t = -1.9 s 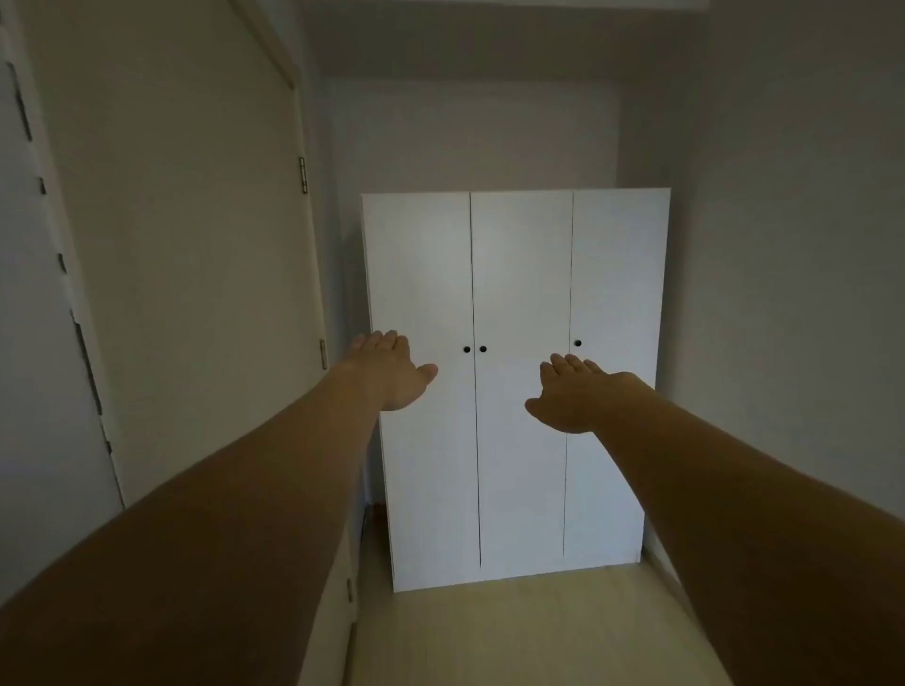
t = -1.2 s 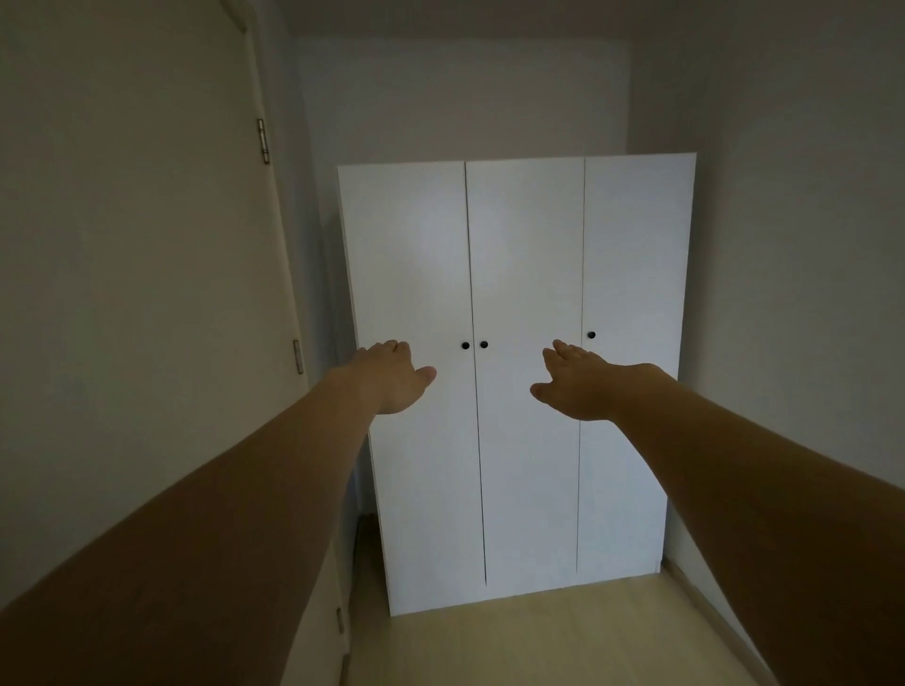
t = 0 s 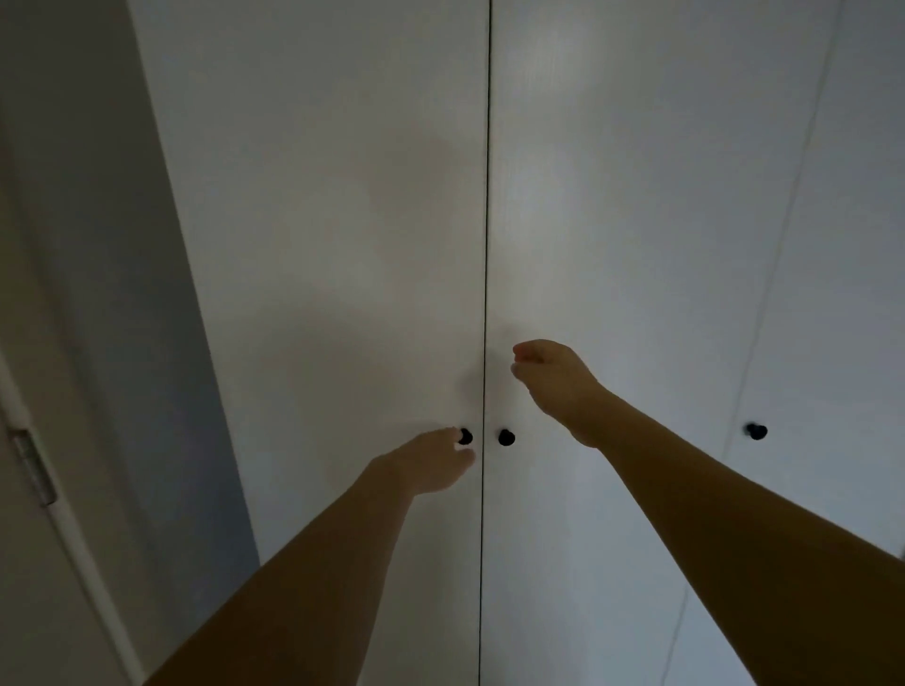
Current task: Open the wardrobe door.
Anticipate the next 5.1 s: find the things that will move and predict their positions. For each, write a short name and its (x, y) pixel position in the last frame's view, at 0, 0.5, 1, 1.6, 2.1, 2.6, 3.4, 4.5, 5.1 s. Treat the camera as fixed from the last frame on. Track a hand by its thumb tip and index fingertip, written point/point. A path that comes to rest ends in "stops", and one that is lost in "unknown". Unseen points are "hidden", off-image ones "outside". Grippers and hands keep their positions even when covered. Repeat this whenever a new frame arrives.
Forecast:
white left-hinged wardrobe door: (353, 396) (376, 421) (356, 471) (110, 603) (63, 591) (42, 519) (42, 519) (42, 519) hidden
white right-hinged wardrobe door: (622, 382) (622, 382) (622, 382) (622, 382) (622, 382) (622, 382) (675, 427) outside outside
left hand: (470, 446)/(461, 434) (461, 439)/(465, 434) (464, 517)/(423, 539) outside outside (426, 429)/(396, 404) (504, 435)/(503, 454) outside outside
right hand: (517, 364)/(515, 342) (486, 344)/(481, 338) (428, 398)/(446, 409) outside/(78, 412) outside (484, 326)/(468, 289) (504, 354)/(497, 333) outside outside

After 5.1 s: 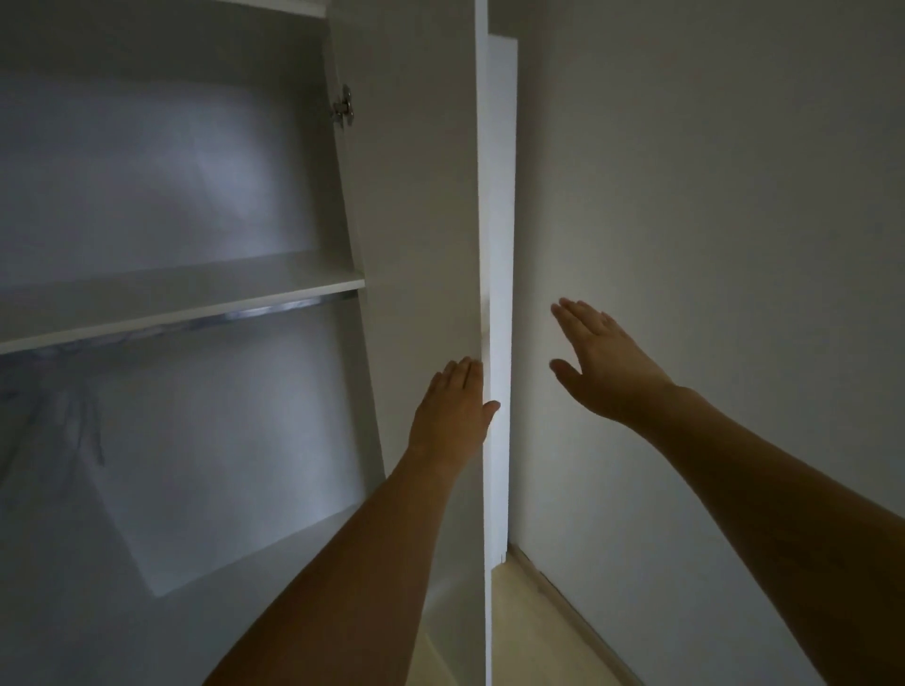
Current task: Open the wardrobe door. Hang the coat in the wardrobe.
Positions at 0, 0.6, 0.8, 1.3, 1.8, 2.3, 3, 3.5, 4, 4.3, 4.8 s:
white right-hinged wardrobe door: (428, 347) (409, 343) stops
left hand: (495, 396)/(474, 353) (662, 543)/(643, 463) outside/(849, 600) unknown
right hand: (550, 355)/(555, 298) (822, 627)/(840, 523) outside unknown

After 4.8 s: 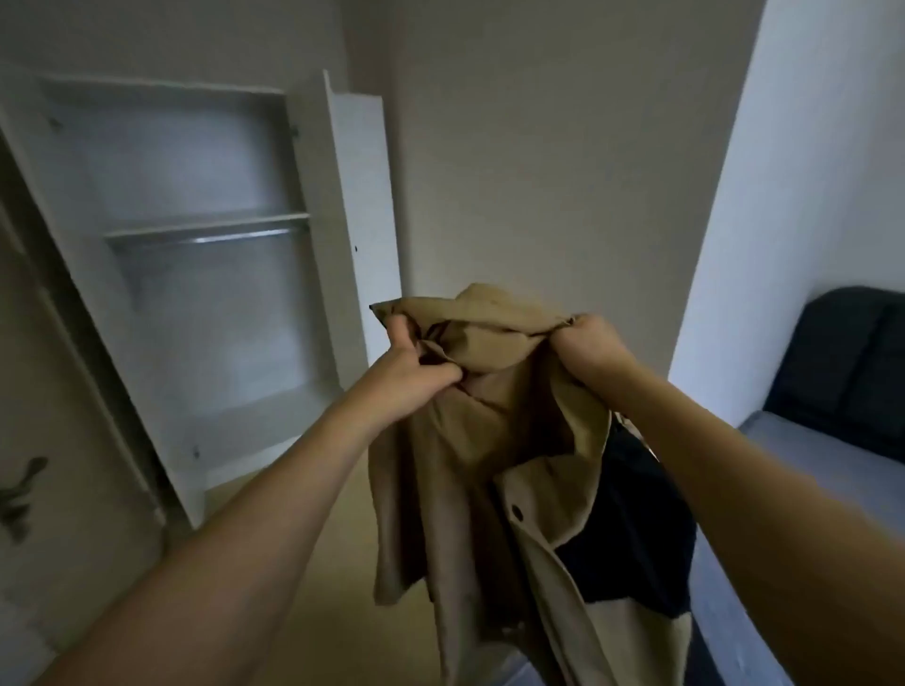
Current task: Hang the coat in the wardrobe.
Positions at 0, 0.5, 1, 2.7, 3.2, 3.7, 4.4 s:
tan and black coat: (523, 488) (377, 422) (292, 363) hidden hidden (265, 330) (273, 324)
white wire hanger: hidden hidden hidden (173, 264) (173, 260) (199, 252) (226, 234)
left hand: (460, 363)/(421, 319) (292, 285)/(289, 302) (216, 224)/(215, 232) unknown
right hand: (558, 337)/(544, 349) (362, 289)/(362, 273) (331, 287)/(327, 291) unknown

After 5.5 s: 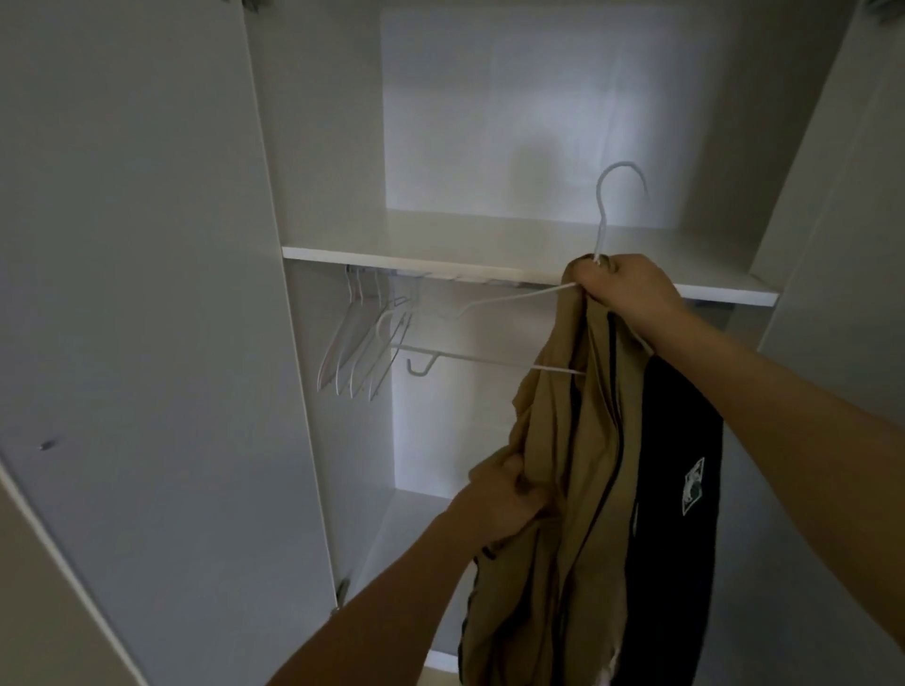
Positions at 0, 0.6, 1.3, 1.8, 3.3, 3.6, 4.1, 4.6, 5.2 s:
tan and black coat: (601, 495) (616, 496) (555, 466) (590, 439) (599, 468) (577, 466) (637, 465) (657, 494) (610, 506)
white wire hanger: (580, 311) (661, 330) (629, 318) (653, 298) (706, 318) (674, 322) (725, 322) (772, 362) (695, 386)
left hand: (561, 489)/(544, 468) (465, 389)/(462, 405) (522, 241)/(520, 269) (565, 213)/(563, 237) (531, 304)/(528, 312) (565, 298)/(547, 297) (525, 423)/(518, 395) (516, 380)/(523, 376) (540, 329)/(544, 324)
right hand: (575, 263)/(583, 300) (656, 266)/(664, 310) (605, 263)/(633, 300) (604, 289)/(615, 291) (616, 326)/(630, 320) (613, 323)/(617, 328) (682, 292)/(657, 275) (676, 355)/(708, 360) (600, 416)/(649, 402)

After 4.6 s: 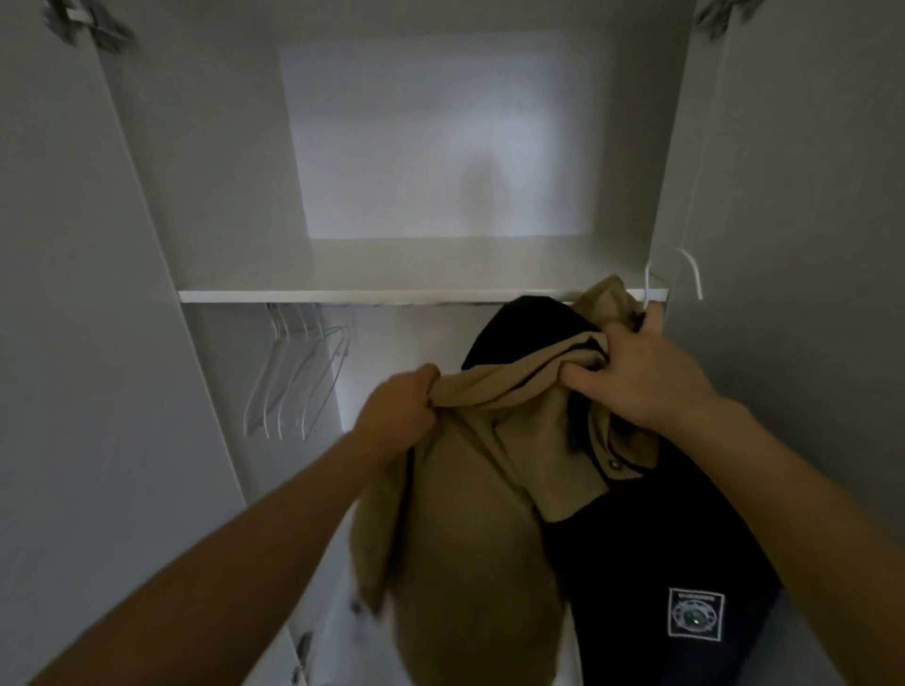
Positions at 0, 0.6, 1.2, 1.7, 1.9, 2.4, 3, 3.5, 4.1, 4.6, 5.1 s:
tan and black coat: (566, 502) (520, 523) (552, 524) (584, 537) (562, 539) (569, 551) (569, 549) (571, 552) (577, 543) (562, 543) (544, 551)
white wire hanger: (641, 361) (576, 393) (612, 373) (631, 399) (615, 411) (589, 425) (582, 431) (616, 423) (636, 443) (630, 453) (624, 469)
left hand: (426, 403)/(432, 399) (441, 350)/(445, 344) (509, 399)/(501, 330) (449, 403)/(452, 418) (449, 387)/(444, 390) (490, 369)/(497, 377) (516, 380)/(525, 370) (446, 414)/(419, 374) (443, 362)/(459, 350) (441, 351)/(457, 367) (426, 401)/(459, 389)
right hand: (562, 363)/(597, 362) (497, 433)/(548, 411) (592, 338)/(572, 346) (583, 346)/(591, 382) (584, 398)/(560, 351) (545, 413)/(554, 421) (518, 418)/(532, 408) (572, 392)/(577, 378) (591, 400)/(589, 403) (588, 403)/(579, 411) (616, 387)/(586, 407)

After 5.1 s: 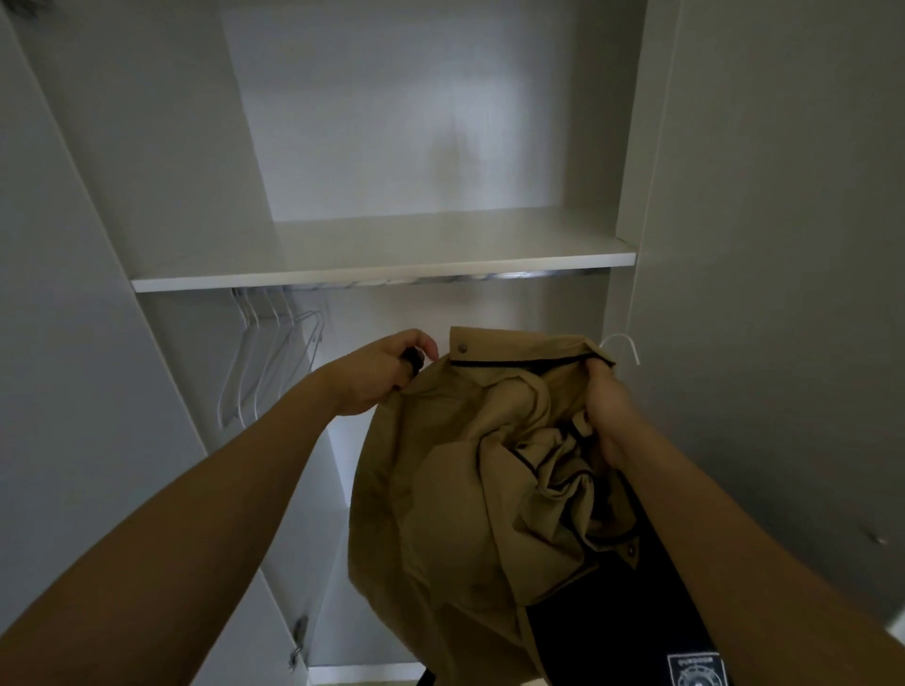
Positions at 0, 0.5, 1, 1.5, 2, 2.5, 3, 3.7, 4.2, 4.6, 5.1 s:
tan and black coat: (523, 516) (518, 523) (537, 512) (534, 526) (556, 537) (575, 541) (575, 546) (593, 539) (609, 570) (614, 582) (576, 563)
white wire hanger: (597, 431) (596, 455) (573, 423) (591, 425) (610, 436) (622, 441) (619, 431) (619, 418) (612, 438) (612, 443) (594, 439)
left hand: (399, 378)/(431, 363) (425, 349)/(439, 349) (527, 350)/(531, 357) (514, 358)/(519, 343) (517, 362)/(511, 348) (541, 383)/(526, 380) (542, 361)/(541, 363) (549, 342)/(552, 339) (574, 366)/(585, 369) (580, 379)/(588, 380) (560, 381)/(567, 382)
right hand: (587, 352)/(559, 374) (538, 395)/(536, 423) (521, 390)/(515, 383) (542, 381)/(560, 416) (587, 395)/(572, 407) (592, 392)/(586, 410) (594, 380)/(586, 407) (589, 365)/(583, 381) (587, 402)/(579, 420) (590, 410)/(576, 427) (573, 388)/(570, 405)

